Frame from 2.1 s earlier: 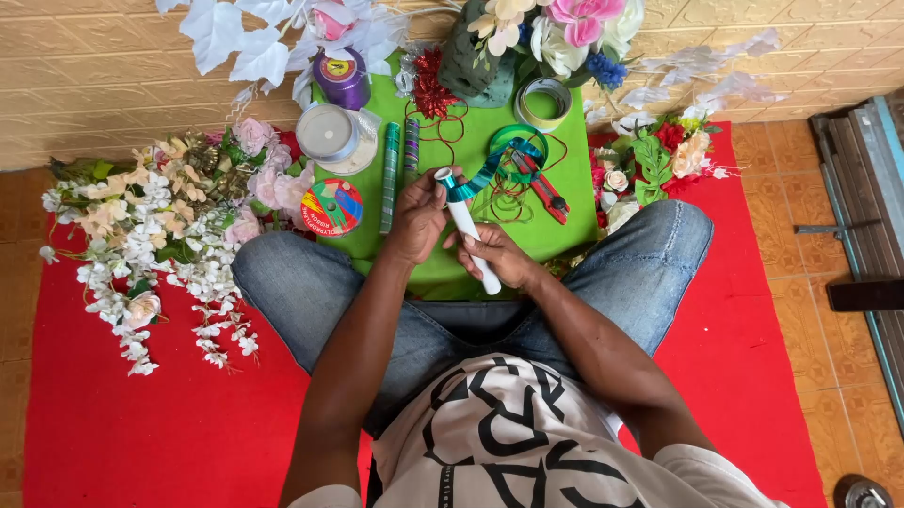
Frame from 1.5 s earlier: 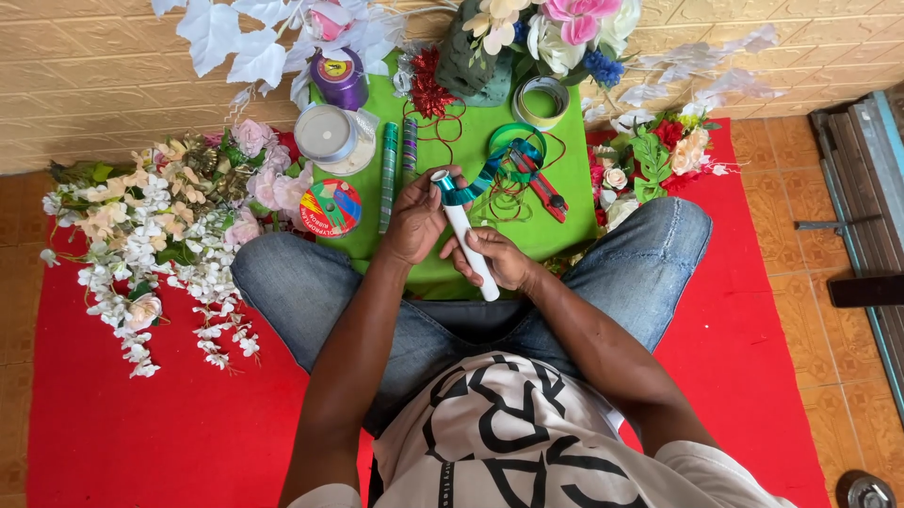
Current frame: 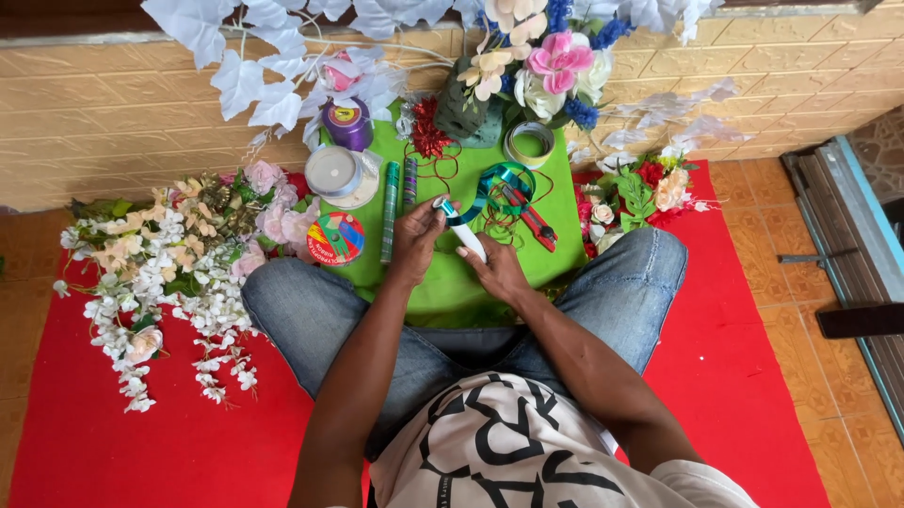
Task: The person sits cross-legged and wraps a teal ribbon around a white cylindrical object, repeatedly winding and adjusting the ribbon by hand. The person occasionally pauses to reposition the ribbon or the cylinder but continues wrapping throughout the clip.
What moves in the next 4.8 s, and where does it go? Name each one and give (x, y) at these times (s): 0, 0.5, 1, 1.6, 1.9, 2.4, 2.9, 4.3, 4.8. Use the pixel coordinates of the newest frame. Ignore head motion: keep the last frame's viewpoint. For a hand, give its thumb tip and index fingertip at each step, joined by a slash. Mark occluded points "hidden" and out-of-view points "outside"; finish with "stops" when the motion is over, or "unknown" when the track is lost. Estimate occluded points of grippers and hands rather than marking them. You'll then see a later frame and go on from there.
white cylindrical tube: (465, 233) (463, 234) (458, 237) (453, 235) (454, 236) (453, 237) (457, 253) stops
left hand: (444, 211)/(448, 194) (447, 211)/(454, 204) (435, 212)/(441, 211) (431, 209)/(435, 208) (433, 208)/(434, 202) (434, 212)/(431, 205) (449, 221)/(443, 214) (426, 212)/(434, 194) (425, 212)/(434, 193)
right hand: (462, 250)/(470, 254) (461, 250)/(468, 256) (463, 254)/(458, 238) (458, 252)/(457, 231) (459, 252)/(458, 231) (457, 255)/(456, 226) (458, 267)/(450, 222) (459, 263)/(446, 238) (460, 263)/(445, 242)

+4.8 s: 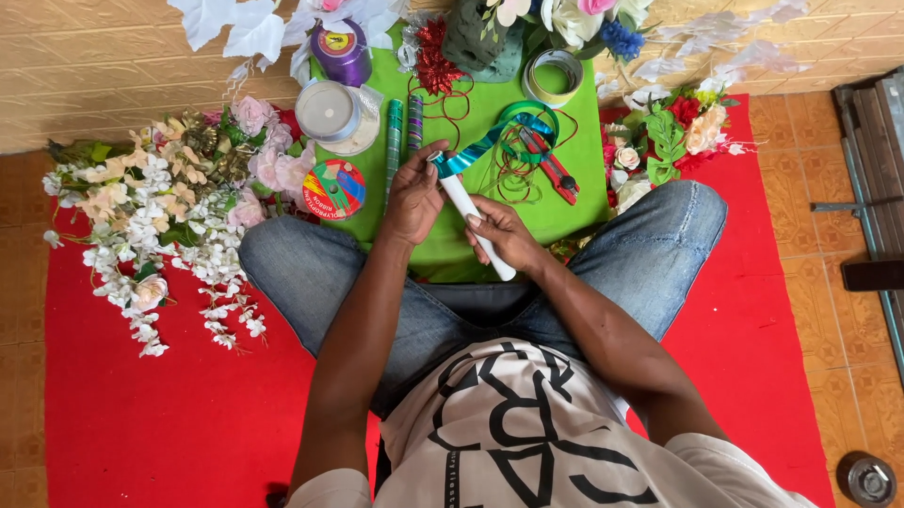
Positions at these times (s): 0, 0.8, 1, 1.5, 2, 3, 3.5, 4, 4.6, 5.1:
left hand: (433, 164)/(443, 140) (442, 168)/(439, 139) (448, 169)/(442, 139) (463, 182)/(457, 151) (462, 179)/(461, 151) (454, 174)/(456, 150) (460, 179)/(460, 150) (462, 180)/(459, 150) (461, 177)/(456, 149) (454, 170)/(452, 150)
right hand: (472, 220)/(455, 196) (469, 214)/(463, 182) (470, 215)/(466, 184) (466, 223)/(478, 171) (470, 216)/(467, 171) (475, 213)/(472, 173) (477, 212)/(471, 173) (477, 214)/(475, 172) (474, 210)/(471, 173) (469, 208)/(465, 169)

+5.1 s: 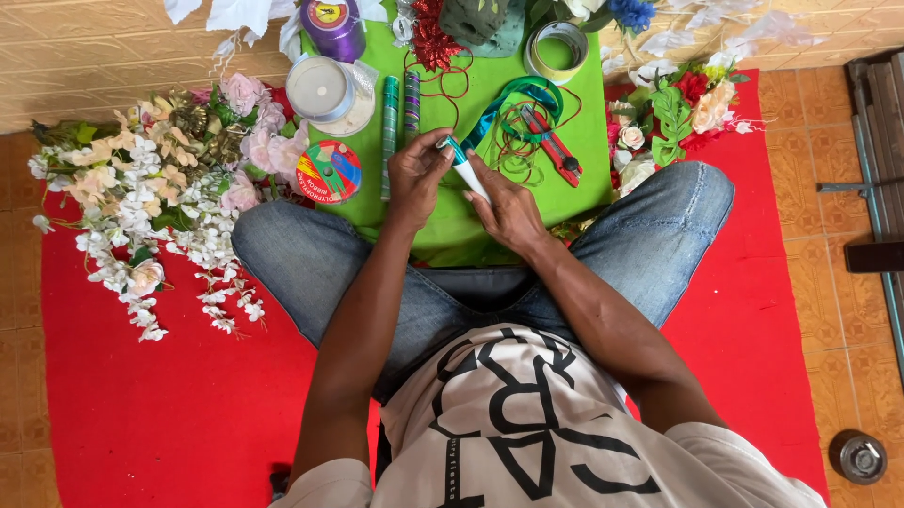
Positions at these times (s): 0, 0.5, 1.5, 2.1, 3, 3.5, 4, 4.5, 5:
right hand: (468, 189)/(465, 149) (468, 190)/(465, 149) (468, 199)/(464, 158) (472, 202)/(466, 161) (469, 205)/(464, 165) (472, 199)/(469, 159) (473, 194)/(472, 153) (473, 195)/(470, 155) (471, 194)/(486, 144)

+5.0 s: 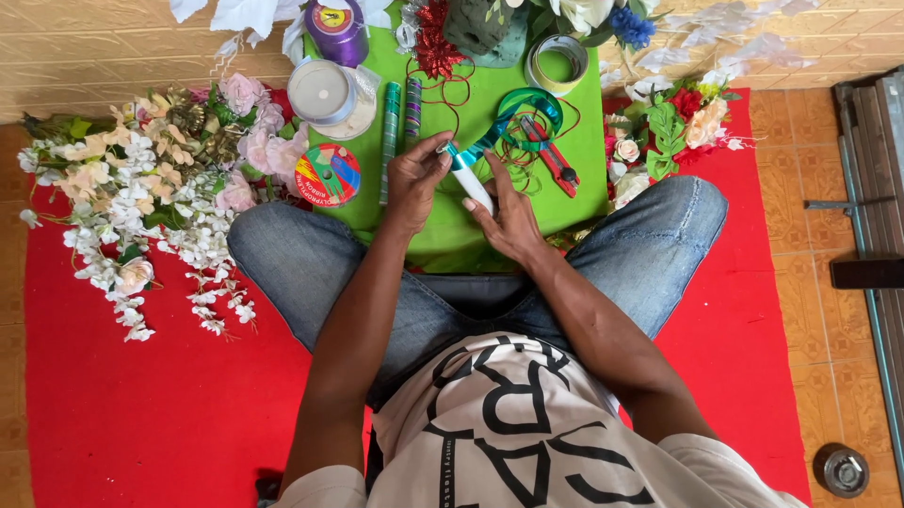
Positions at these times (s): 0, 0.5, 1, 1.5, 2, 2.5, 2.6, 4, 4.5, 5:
shiny teal ribbon: (499, 124) (499, 124) (501, 122) (501, 123) (501, 124) (504, 126) (507, 123) (486, 111) stops
right hand: (472, 201)/(488, 152) (471, 200)/(490, 160) (471, 202)/(483, 164) (472, 201)/(469, 175) (472, 197)/(472, 168) (473, 201)/(492, 162) (472, 201)/(491, 166) (478, 198)/(473, 164) (479, 196)/(474, 165) (478, 211)/(463, 180)

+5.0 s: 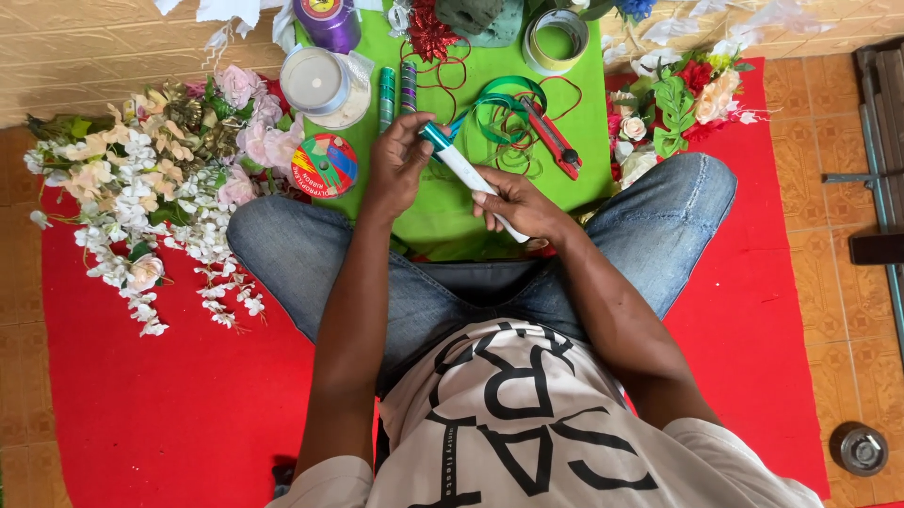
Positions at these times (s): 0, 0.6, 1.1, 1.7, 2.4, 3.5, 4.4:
left hand: (433, 145)/(433, 117) (433, 143)/(431, 111) (420, 141)/(418, 107) (424, 141)/(418, 107) (429, 145)/(424, 113) (450, 160)/(447, 128) (452, 161)/(451, 130)
right hand: (477, 197)/(461, 166) (484, 187)/(481, 155) (483, 200)/(467, 167) (486, 190)/(472, 170) (477, 189)/(469, 162) (473, 201)/(462, 157) (470, 196)/(459, 151)

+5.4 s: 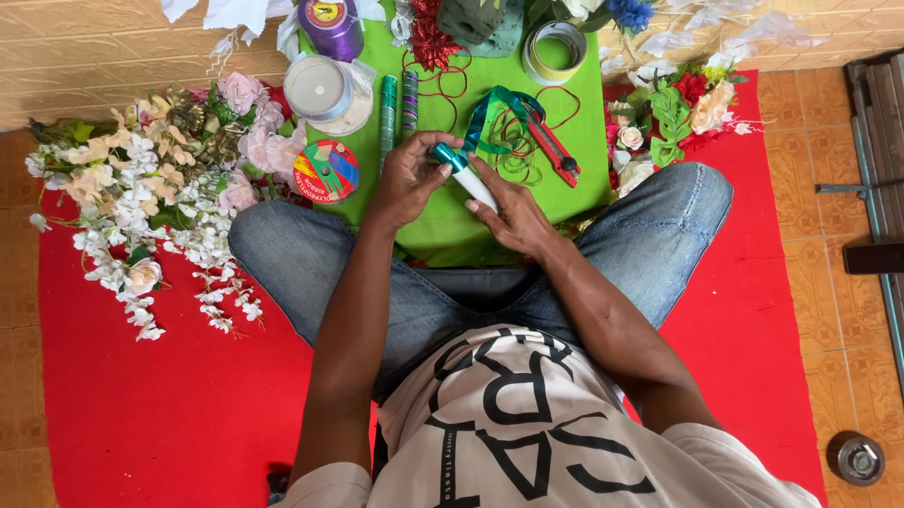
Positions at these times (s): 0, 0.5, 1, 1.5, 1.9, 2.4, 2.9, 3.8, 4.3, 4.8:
right hand: (474, 205)/(469, 159) (473, 202)/(462, 162) (472, 203)/(460, 160) (472, 207)/(469, 156) (472, 208)/(468, 156) (470, 209)/(468, 157) (468, 203)/(457, 159) (474, 205)/(463, 161) (473, 202)/(462, 165) (485, 184)/(477, 156)

